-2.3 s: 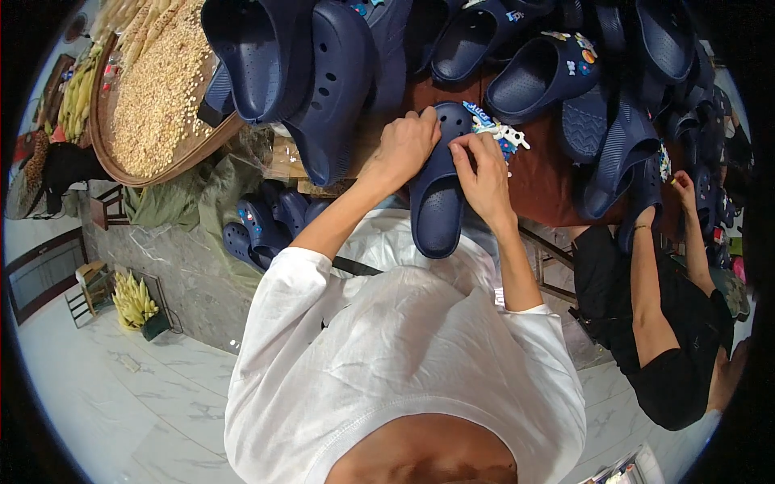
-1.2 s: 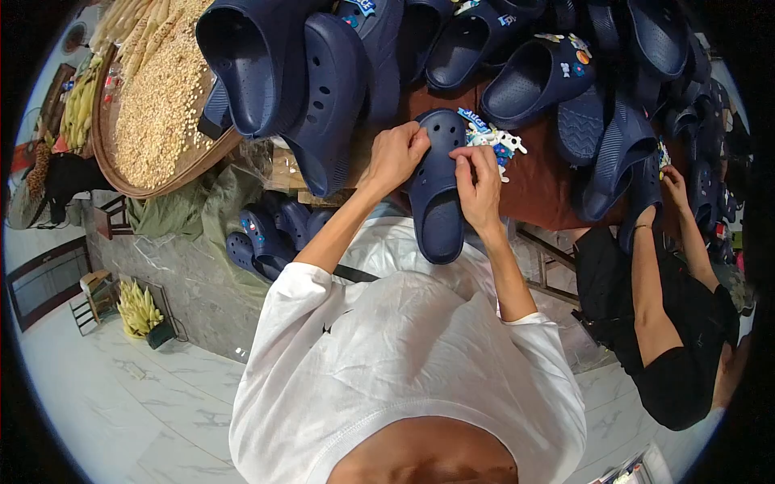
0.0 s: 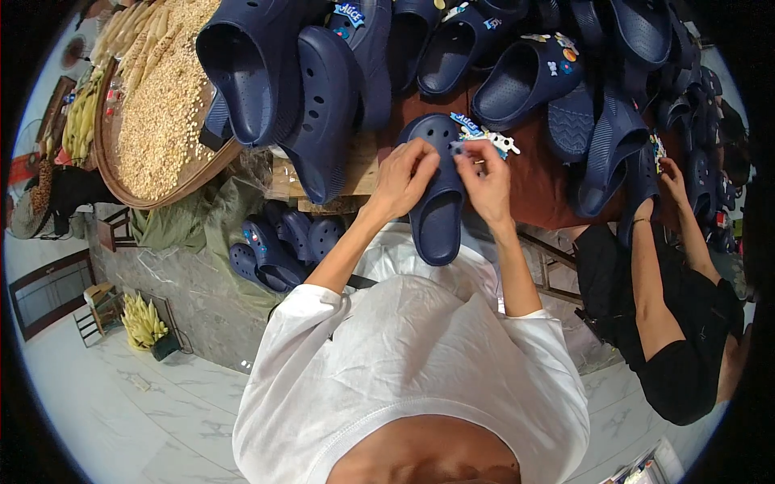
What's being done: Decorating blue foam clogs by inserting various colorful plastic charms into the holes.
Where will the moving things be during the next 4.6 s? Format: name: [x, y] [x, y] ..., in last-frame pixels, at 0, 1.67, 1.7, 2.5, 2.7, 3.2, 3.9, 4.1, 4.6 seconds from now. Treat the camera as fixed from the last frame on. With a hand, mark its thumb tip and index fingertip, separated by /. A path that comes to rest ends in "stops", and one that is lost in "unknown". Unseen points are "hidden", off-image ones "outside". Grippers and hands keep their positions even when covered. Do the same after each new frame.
navy foam clog: [435, 189] [253, 279] [259, 274] [298, 272] stops
navy foam clog: [265, 246] [265, 246] [265, 246] [261, 242] [251, 245] [311, 249] [407, 187] [411, 179] [414, 190]
blue flower charm: hidden hidden hidden hidden hidden [277, 298] [365, 240] [391, 223] [450, 185]
red and white charm: hidden hidden hidden hidden hidden [312, 276] [450, 150] stops
blue flower charm: hidden hidden hidden hidden hidden [328, 236] [431, 128] stops
small pink and blue charm: hidden hidden hidden hidden hidden [309, 219] [413, 138] stops
left hand: [438, 161]/[433, 158] [285, 265]/[279, 249] [288, 263]/[282, 247] [259, 254]/[262, 256] [233, 260]/[237, 262] [238, 283]/[248, 244] [425, 215]/[420, 199] [427, 235]/[426, 210] [413, 180]/[421, 169]
right hand: [459, 157]/[461, 147] [455, 160]/[451, 153] [456, 161]/[452, 153] [464, 179]/[460, 172] [469, 172]/[466, 165] [462, 161]/[466, 147] [440, 169]/[450, 155] [438, 179]/[453, 170] [454, 175]/[457, 178]

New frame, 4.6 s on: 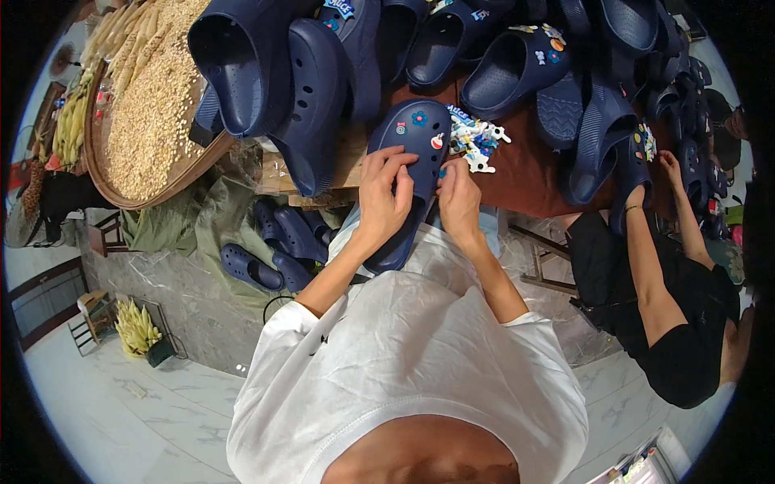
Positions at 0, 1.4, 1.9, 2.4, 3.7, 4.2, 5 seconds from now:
blue flower charm: [442, 174] [500, 157] stops
left hand: [404, 170]/[413, 159] [407, 146]/[407, 127] [409, 142]/[401, 118] [411, 142]/[402, 118] [414, 223]/[422, 219] [399, 150]/[409, 138] [387, 145]/[406, 130]
right hand: [445, 165]/[448, 168] [449, 132]/[457, 140] [492, 133]/[494, 132] [420, 128]/[426, 111] [399, 132]/[419, 117] [396, 133]/[418, 119] [399, 125]/[412, 118]

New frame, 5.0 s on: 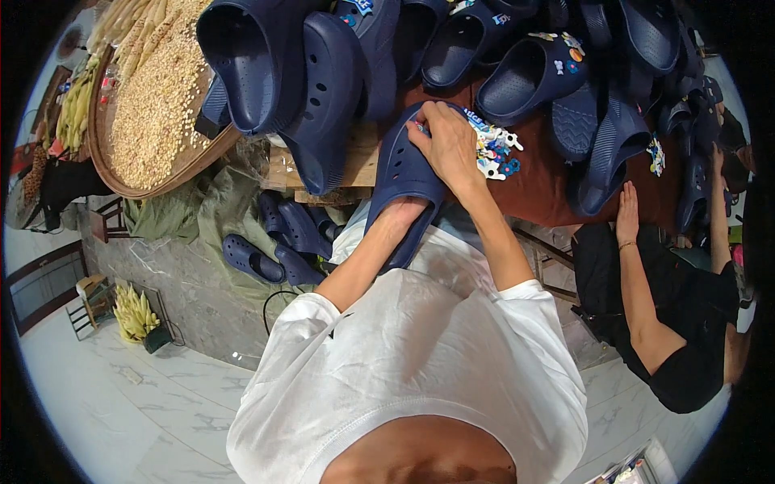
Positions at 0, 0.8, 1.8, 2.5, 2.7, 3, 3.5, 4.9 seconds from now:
navy foam clog: [408, 180] [413, 176] [405, 166] [277, 247] [262, 240] [275, 224] [274, 219] [271, 231]
navy foam clog: [649, 27] [649, 27] [649, 27] [649, 27] [649, 27] [649, 27] [649, 27] [563, 71]
left hand: [396, 145]/[416, 130] [391, 138]/[416, 126] [385, 209]/[389, 212] [251, 256]/[253, 257] [248, 251]/[251, 252] [258, 231]/[261, 236] [260, 231]/[260, 234] [401, 188]/[396, 155]
right hand: [411, 126]/[424, 119] [501, 140]/[502, 139] [476, 153]/[482, 138] [460, 152]/[461, 142] [458, 153]/[458, 145] [466, 155]/[466, 148] [500, 112]/[501, 105] [522, 171]/[507, 161]

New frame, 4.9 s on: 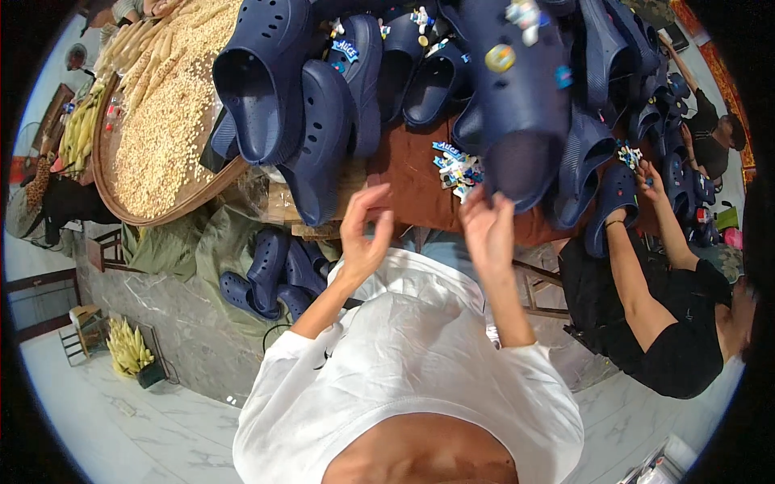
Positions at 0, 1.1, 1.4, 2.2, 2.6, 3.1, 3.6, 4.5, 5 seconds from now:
navy foam clog: [521, 97] [417, 173] [417, 173] [412, 183] [410, 195] [410, 193] [410, 192] [399, 201] [396, 201]
blue flower charm: [563, 76] [443, 149] [442, 148] [466, 164] [479, 172] [489, 189] [489, 189] hidden hidden
round yellow charm: [499, 57] [395, 142] [394, 143] [390, 157] [391, 163] [397, 166] [413, 165] hidden hidden
white astronaut charm: [524, 17] [413, 113] [412, 113] [417, 129] [413, 139] [421, 135] [436, 140] [415, 143] [417, 145]
left hand: [389, 216]/[383, 186] [422, 224]/[417, 198] [435, 175]/[434, 163] [416, 183]/[423, 174] [392, 182]/[406, 172] [392, 186]/[404, 172] [398, 190]/[410, 176] [381, 172]/[404, 157] [376, 166]/[405, 148]
right hand: [498, 193]/[483, 186] [464, 195]/[466, 184] [432, 152]/[452, 145] [461, 165]/[464, 164] [472, 170]/[482, 160] [387, 174]/[408, 160] [407, 167]/[421, 160] [405, 149]/[424, 131] [406, 148]/[421, 138]

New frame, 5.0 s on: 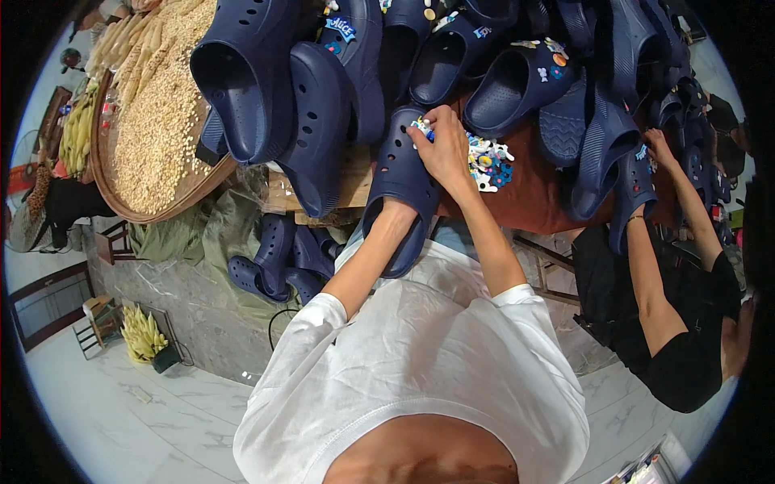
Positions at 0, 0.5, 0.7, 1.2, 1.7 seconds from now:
white astronaut charm: [424, 127] [486, 147] [501, 149] hidden hidden
left hand: [380, 149]/[412, 128] [397, 158]/[414, 142] [399, 192]/[406, 173] [397, 190]/[405, 181] [395, 186]/[407, 190]
right hand: [412, 130]/[429, 118] [475, 143]/[487, 137] [493, 147]/[507, 136] [517, 40]/[531, 36] outside

